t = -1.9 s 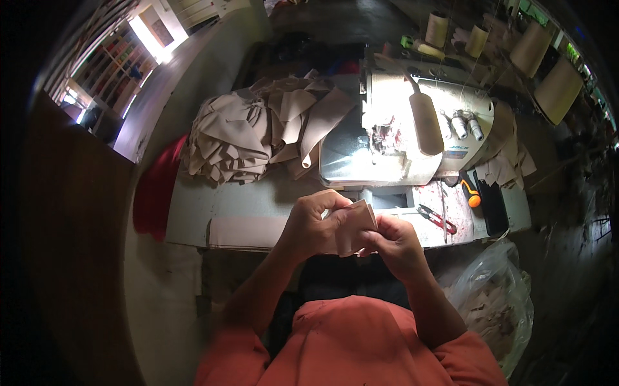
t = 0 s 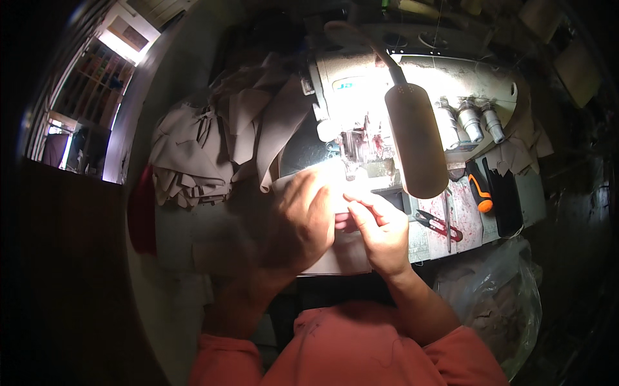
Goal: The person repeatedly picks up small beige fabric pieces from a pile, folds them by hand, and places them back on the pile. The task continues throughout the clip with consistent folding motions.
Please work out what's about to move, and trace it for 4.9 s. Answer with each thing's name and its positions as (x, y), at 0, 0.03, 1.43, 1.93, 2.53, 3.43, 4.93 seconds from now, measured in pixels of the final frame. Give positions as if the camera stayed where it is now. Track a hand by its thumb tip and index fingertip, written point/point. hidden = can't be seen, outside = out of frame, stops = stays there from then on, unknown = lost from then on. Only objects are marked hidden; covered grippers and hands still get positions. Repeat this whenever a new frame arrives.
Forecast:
beige fabric strip: (324, 183) (322, 179) (264, 132) (264, 132) (264, 132) (264, 132) hidden
beige fabric strip: (329, 261) (329, 261) (284, 261) (322, 262) (324, 269) (334, 195) (264, 146)
beige fabric strip: hidden hidden (236, 255) (236, 255) (236, 255) (236, 255) (279, 252)
left hand: (328, 193)/(331, 174) (328, 195)/(330, 175) (259, 272)/(276, 254) (324, 268)/(306, 231) (328, 248)/(326, 243) (333, 178)/(338, 168) (353, 241)/(354, 235)
right hand: (352, 207)/(344, 194) (351, 208)/(343, 195) (347, 255)/(342, 248) (341, 252)/(330, 250) (345, 272)/(338, 262) (354, 209)/(348, 197) (371, 240)/(374, 245)

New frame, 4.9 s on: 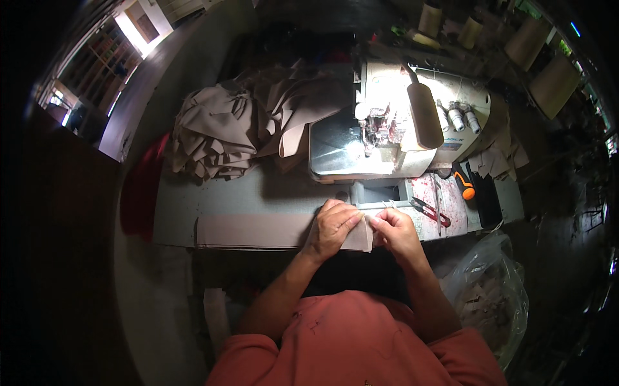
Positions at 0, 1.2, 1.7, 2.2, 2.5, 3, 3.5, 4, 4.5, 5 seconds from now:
beige fabric strip: (285, 232) (357, 224) (350, 229) (351, 193) (354, 183) (357, 170) (303, 131) (303, 124) stops
beige fabric strip: hidden (313, 231) (313, 231) (313, 231) (313, 231) (313, 231) (313, 231) (282, 232) (280, 232) (284, 221)
left hand: (358, 219)/(359, 215) (363, 251)/(351, 213) (351, 211)/(350, 208) (354, 172)/(350, 170) (349, 176)/(353, 168) (351, 169)/(356, 158) (320, 96)/(324, 90) (362, 225)/(354, 216) (359, 217)/(359, 213) (214, 230)/(225, 215)
right hand: (373, 221)/(375, 227) (367, 222)/(357, 225) (361, 231)/(355, 220) (369, 194)/(364, 189) (369, 200)/(367, 188) (369, 182)/(362, 173) (390, 216)/(382, 210) (387, 231)/(382, 226) (367, 226)/(370, 220) (351, 211)/(348, 211)

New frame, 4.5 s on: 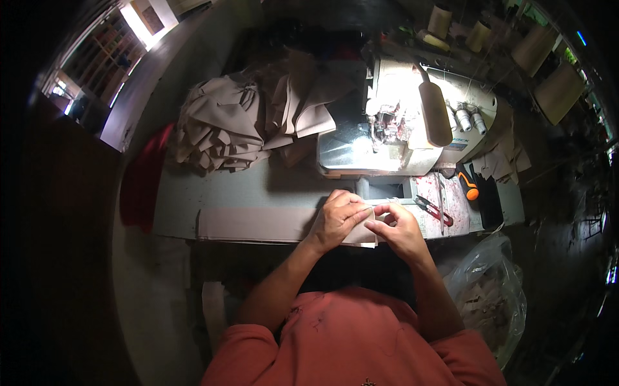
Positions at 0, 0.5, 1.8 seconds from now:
beige fabric strip: (285, 225) (293, 213) (356, 231)
left hand: (365, 214)/(364, 209) (217, 221)/(230, 207) (356, 208)/(347, 209)
right hand: (372, 223)/(375, 217) (359, 206)/(356, 206) (370, 232)/(363, 222)

